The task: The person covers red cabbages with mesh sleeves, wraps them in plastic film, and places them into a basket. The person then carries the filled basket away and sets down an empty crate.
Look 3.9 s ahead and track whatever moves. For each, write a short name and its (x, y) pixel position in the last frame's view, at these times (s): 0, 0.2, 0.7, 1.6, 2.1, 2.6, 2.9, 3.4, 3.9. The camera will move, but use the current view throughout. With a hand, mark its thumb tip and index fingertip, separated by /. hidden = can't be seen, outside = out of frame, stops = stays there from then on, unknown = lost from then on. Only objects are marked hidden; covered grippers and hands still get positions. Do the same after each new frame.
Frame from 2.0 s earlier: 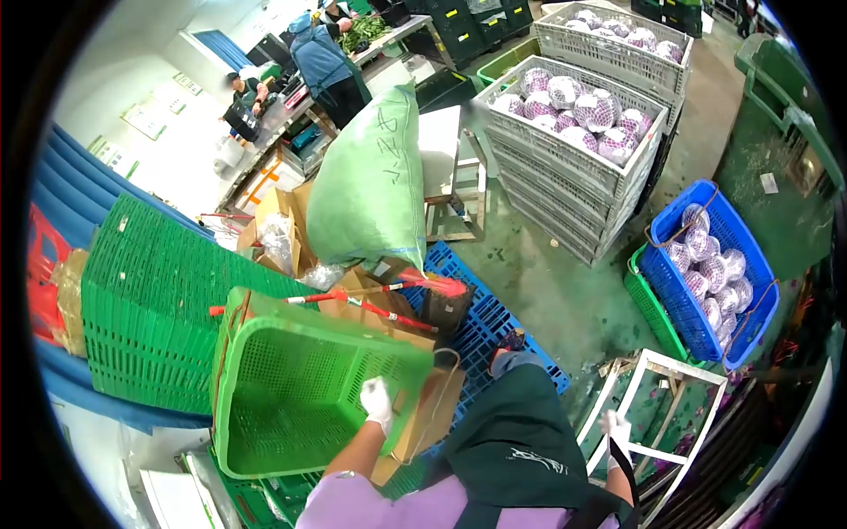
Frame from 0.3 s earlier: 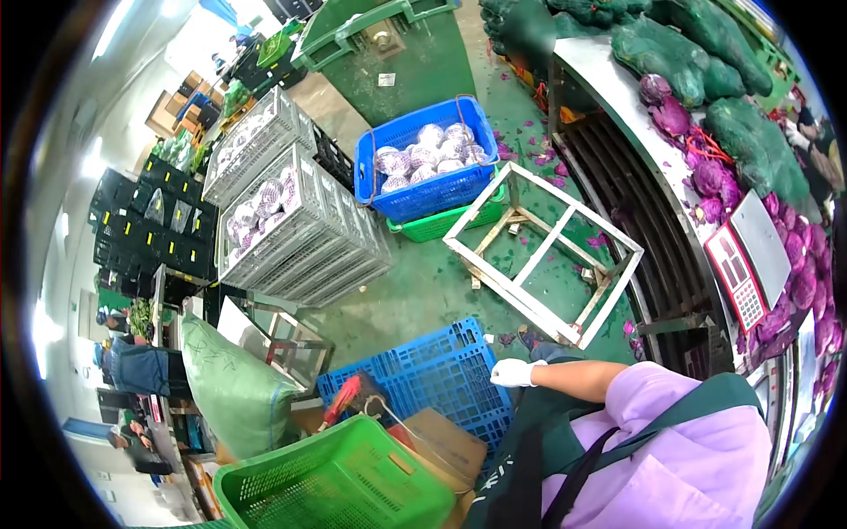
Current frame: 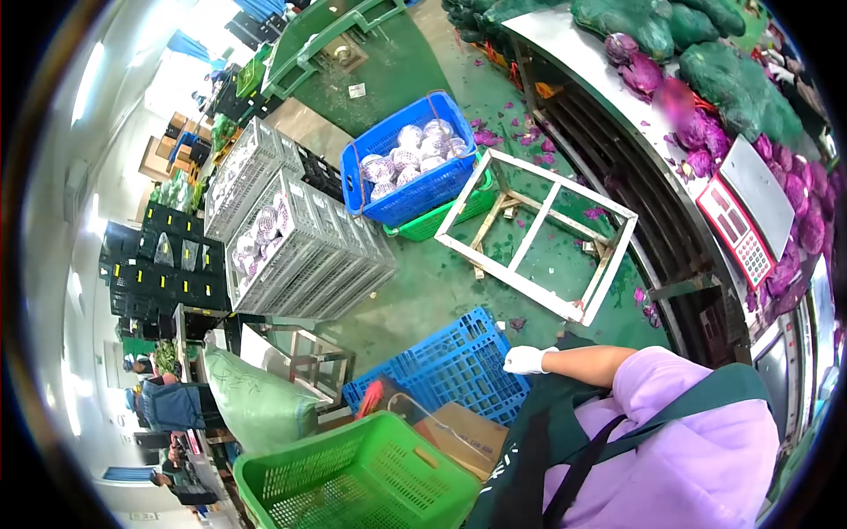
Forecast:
green plastic basket: hidden (370, 459) (564, 234) (602, 219) (635, 192) stops

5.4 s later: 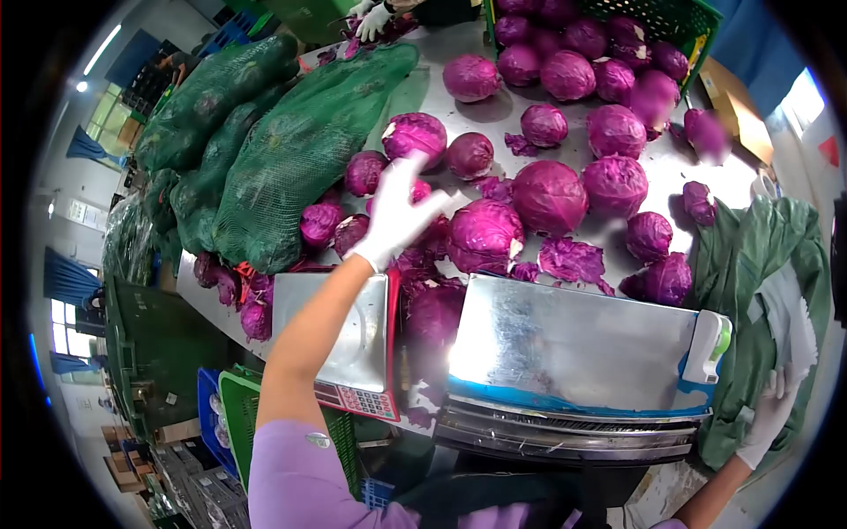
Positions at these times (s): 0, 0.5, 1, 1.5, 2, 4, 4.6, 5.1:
small red cabbage: (367, 173) (353, 175) (319, 306) (324, 319) (290, 361) (390, 500) (605, 464) (620, 393)
white foam mesh sleeve: (791, 324) (786, 357) (697, 378) (633, 423) (380, 486) (391, 498) (598, 468) (612, 392)
left hand: (445, 208)/(414, 158) (367, 171)/(334, 161) (330, 320)/(296, 280) (333, 329)/(310, 282) (404, 417)/(420, 386) (363, 477)/(413, 447) (550, 432)/(572, 418) (584, 337)/(595, 347)
right hand: (790, 380)/(789, 363) (797, 396)/(801, 372) (726, 399)/(735, 365) (652, 450)/(687, 407) (409, 440)/(410, 430) (426, 524)/(416, 504) (626, 495)/(679, 426) (665, 405)/(645, 386)

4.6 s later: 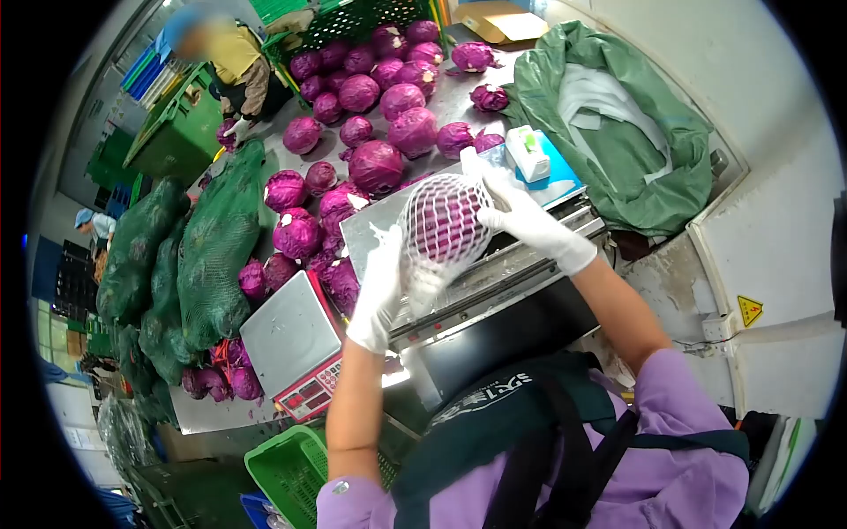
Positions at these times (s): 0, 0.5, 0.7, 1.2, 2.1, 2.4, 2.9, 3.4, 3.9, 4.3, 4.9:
small red cabbage: (446, 222) (460, 208) (456, 205) (456, 204) (451, 207) (451, 207) (456, 202) (500, 348) (500, 342) (447, 372) (436, 358)
white foam mesh sleeve: (443, 227) (454, 211) (450, 206) (452, 206) (447, 207) (447, 207) (456, 203) (500, 348) (499, 342) (447, 372) (436, 358)
clear plastic film: hidden hidden hidden hidden (481, 265) (496, 273) (465, 222) (505, 325) (514, 337) (473, 361) (442, 357)
left hand: (382, 221)/(415, 225) (404, 194)/(427, 201) (382, 201)/(383, 207) (426, 231)/(389, 187) (407, 295)/(410, 285) (366, 324)/(382, 313) (453, 230)/(428, 181) (472, 327)/(499, 342) (440, 382)/(442, 383) (362, 397)/(370, 401) (360, 393)/(368, 397)
right hand: (473, 219)/(468, 165) (478, 179)/(485, 198) (491, 180)/(505, 179) (509, 215)/(496, 164) (558, 230)/(552, 224) (609, 223)/(600, 224) (482, 229)/(465, 172) (526, 314)/(522, 348) (585, 299)/(583, 300) (548, 294)/(552, 297) (489, 314)/(501, 314)

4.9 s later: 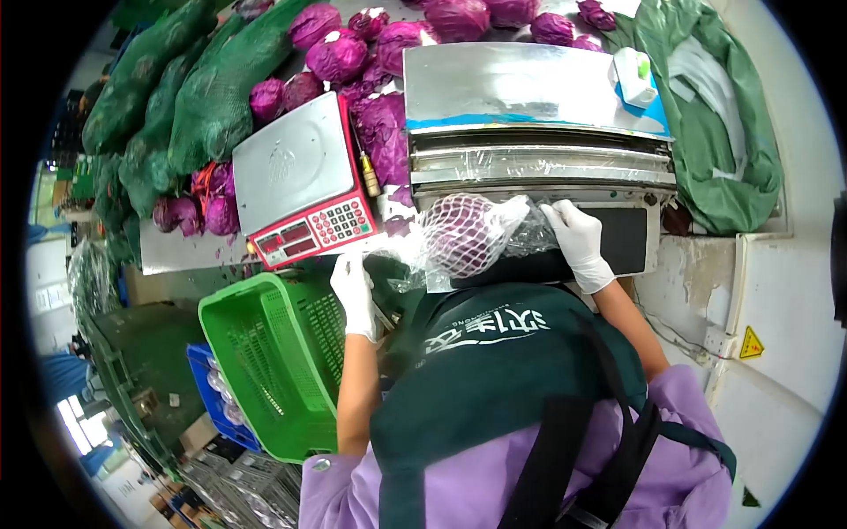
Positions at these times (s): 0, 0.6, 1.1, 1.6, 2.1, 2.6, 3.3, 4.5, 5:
small red cabbage: (462, 234) (462, 241) (480, 215) (547, 80) (548, 78) (548, 78) (548, 78) (534, 248) (532, 230)
white foam mesh sleeve: (462, 234) (462, 241) (480, 215) (547, 80) (548, 78) (548, 78) (548, 78) (534, 248) (532, 230)
clear plastic film: (466, 235) (465, 241) (483, 213) (565, 87) (565, 85) (565, 85) (565, 85) (537, 252) (532, 231)
left hand: (356, 250)/(363, 257) (371, 252)/(358, 237) (469, 221)/(439, 191) (534, 58)/(514, 51) (444, 151)/(462, 117) (485, 146)/(494, 132) (464, 154)/(467, 160) (518, 219)/(534, 239) (457, 255)/(458, 262)
right hand: (543, 208)/(554, 214) (539, 205)/(551, 211) (539, 192)/(525, 187) (633, 92)/(628, 98) (678, 163)/(677, 146) (661, 167)/(657, 161) (669, 187)/(668, 190) (609, 243)/(583, 252) (648, 220)/(644, 221)

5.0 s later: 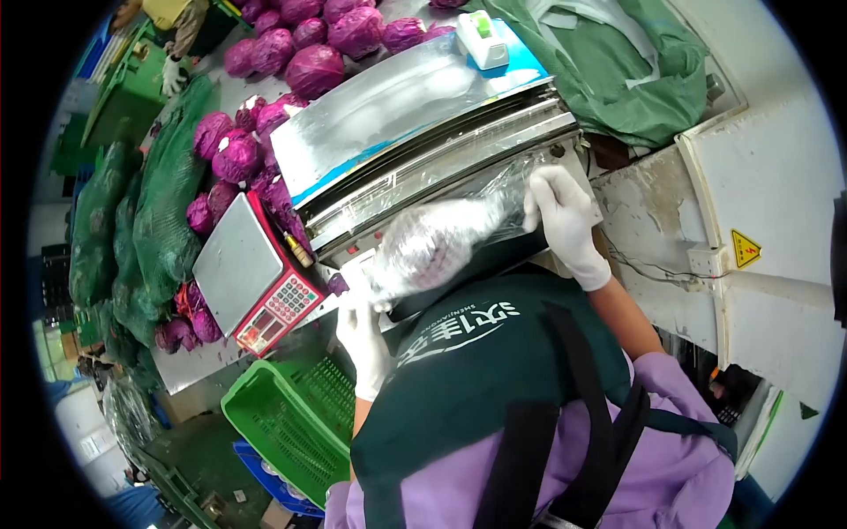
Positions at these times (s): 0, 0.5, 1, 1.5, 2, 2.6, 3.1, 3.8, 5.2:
small red cabbage: (423, 247) (395, 312) (383, 313) (340, 390) (339, 407) (390, 284) (352, 186) (366, 53) outside
white foam mesh sleeve: (423, 247) (395, 312) (383, 313) (340, 390) (339, 407) (390, 284) (352, 186) (366, 53) outside
clear plastic film: (426, 247) (398, 310) (384, 312) (337, 385) (345, 405) (392, 283) (352, 186) (366, 53) outside
left hand: (365, 299)/(369, 304) (330, 335)/(340, 342) (353, 302)/(360, 295) (284, 352)/(297, 351) (296, 340)/(310, 298) (321, 309)/(342, 258) (309, 204)/(335, 171) (310, 39)/(355, 30) outside
right hand: (530, 183)/(528, 187) (465, 210)/(470, 207) (363, 285)/(361, 281) (322, 302)/(326, 276) (268, 406)/(253, 385) (361, 228)/(365, 230) (391, 161)/(391, 155) (509, 37)/(514, 30) (508, 63)/(514, 72)

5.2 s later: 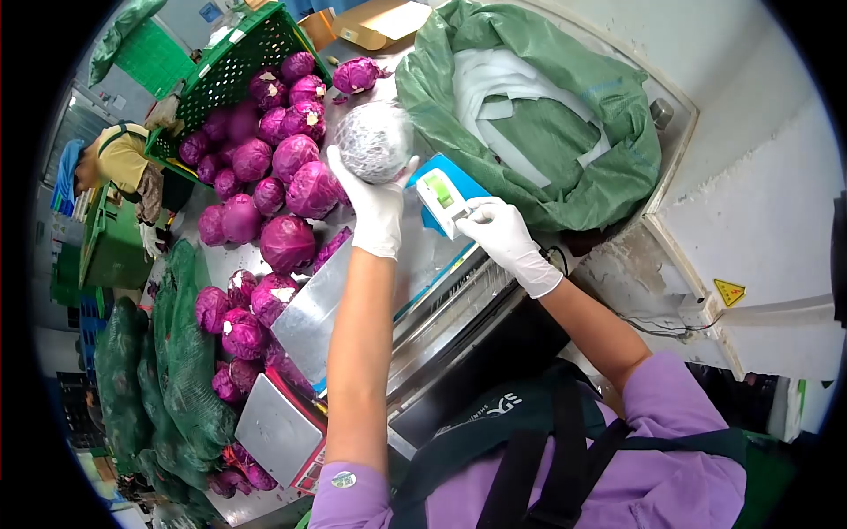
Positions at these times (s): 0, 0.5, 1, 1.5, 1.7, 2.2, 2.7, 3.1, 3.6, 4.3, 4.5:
small red cabbage: (375, 142) (398, 143) (401, 143) (404, 202) (399, 228) (379, 247) (370, 252) (389, 271) (386, 312) (311, 461) (315, 501)
white foam mesh sleeve: (375, 142) (398, 143) (401, 143) (404, 202) (399, 228) (379, 247) (370, 252) (389, 271) (386, 312) (311, 461) (315, 501)
clear plastic film: (375, 142) (398, 143) (401, 143) (404, 202) (399, 228) (379, 247) (370, 252) (389, 271) (386, 312) (311, 461) (315, 501)
left hand: (330, 147)/(363, 129) (354, 141)/(382, 124) (357, 142)/(384, 125) (375, 209)/(371, 184) (371, 238)/(359, 209) (359, 262)/(334, 234) (324, 276)/(342, 232) (324, 280)/(372, 232) (323, 325)/(369, 278) (287, 493)/(291, 447) (312, 528)/(300, 491)
right hand: (461, 227)/(469, 230) (472, 238)/(480, 246) (497, 236)/(504, 238) (484, 230)/(489, 246) (469, 258)/(476, 270) (463, 299)/(482, 303) (452, 291)/(476, 300) (433, 297)/(456, 302) (473, 266)/(476, 231) (309, 458)/(276, 417) (320, 498)/(288, 460)

